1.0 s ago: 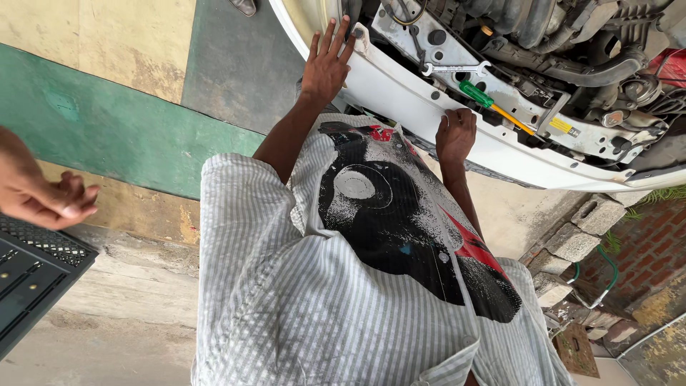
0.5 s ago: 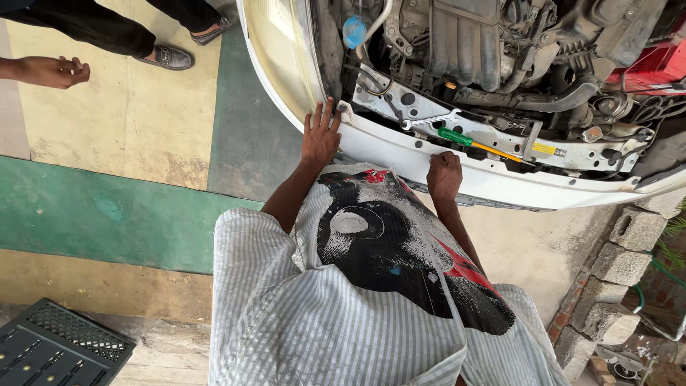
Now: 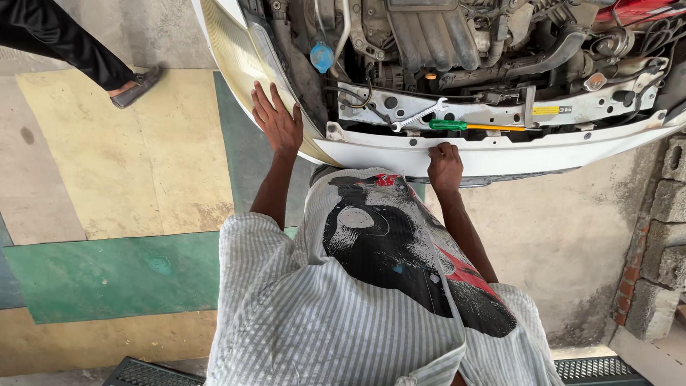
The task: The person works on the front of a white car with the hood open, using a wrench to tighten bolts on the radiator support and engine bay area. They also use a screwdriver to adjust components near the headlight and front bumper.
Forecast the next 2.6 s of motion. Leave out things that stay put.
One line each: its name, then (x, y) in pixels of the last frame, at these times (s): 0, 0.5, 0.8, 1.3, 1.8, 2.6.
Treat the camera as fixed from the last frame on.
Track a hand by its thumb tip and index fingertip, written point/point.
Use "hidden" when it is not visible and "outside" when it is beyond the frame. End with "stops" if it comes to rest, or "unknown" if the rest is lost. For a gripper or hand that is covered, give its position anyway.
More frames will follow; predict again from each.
white front bumper: (472, 160) (483, 159) (504, 148) (489, 147) (497, 146) (498, 144)
left hand: (296, 105)/(269, 84) (306, 93)/(277, 80) (339, 129)/(313, 122) (355, 153)/(340, 142) (429, 117)/(431, 106) (414, 110)/(419, 105)
right hand: (432, 153)/(429, 150) (528, 134)/(530, 130) (592, 111)/(590, 107) (586, 110)/(585, 111) (582, 117)/(583, 112) (512, 114)/(519, 104)

